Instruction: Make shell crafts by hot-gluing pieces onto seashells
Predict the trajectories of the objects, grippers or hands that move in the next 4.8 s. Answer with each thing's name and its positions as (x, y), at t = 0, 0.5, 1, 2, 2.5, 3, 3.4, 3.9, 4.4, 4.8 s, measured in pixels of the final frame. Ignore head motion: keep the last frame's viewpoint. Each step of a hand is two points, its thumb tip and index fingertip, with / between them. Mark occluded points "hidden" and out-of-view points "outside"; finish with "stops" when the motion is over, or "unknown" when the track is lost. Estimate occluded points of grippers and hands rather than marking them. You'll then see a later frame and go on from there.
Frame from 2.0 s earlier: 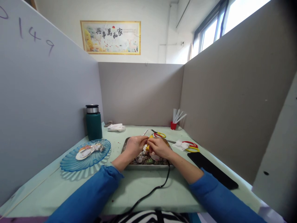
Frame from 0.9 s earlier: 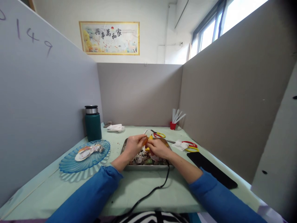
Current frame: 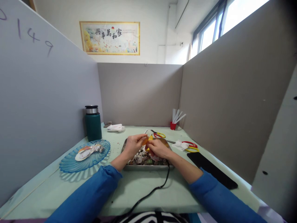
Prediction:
left hand: (145, 138)/(148, 136) (146, 138)/(148, 135) (145, 137)/(148, 135) (146, 140)/(146, 139) (146, 139)/(146, 138) (147, 140)/(146, 140) (147, 141)/(146, 141) stops
right hand: (149, 146)/(147, 150) (149, 144)/(147, 149) (149, 148)/(146, 153) (149, 141)/(146, 139) (149, 140)/(147, 139) (149, 140)/(148, 143) stops

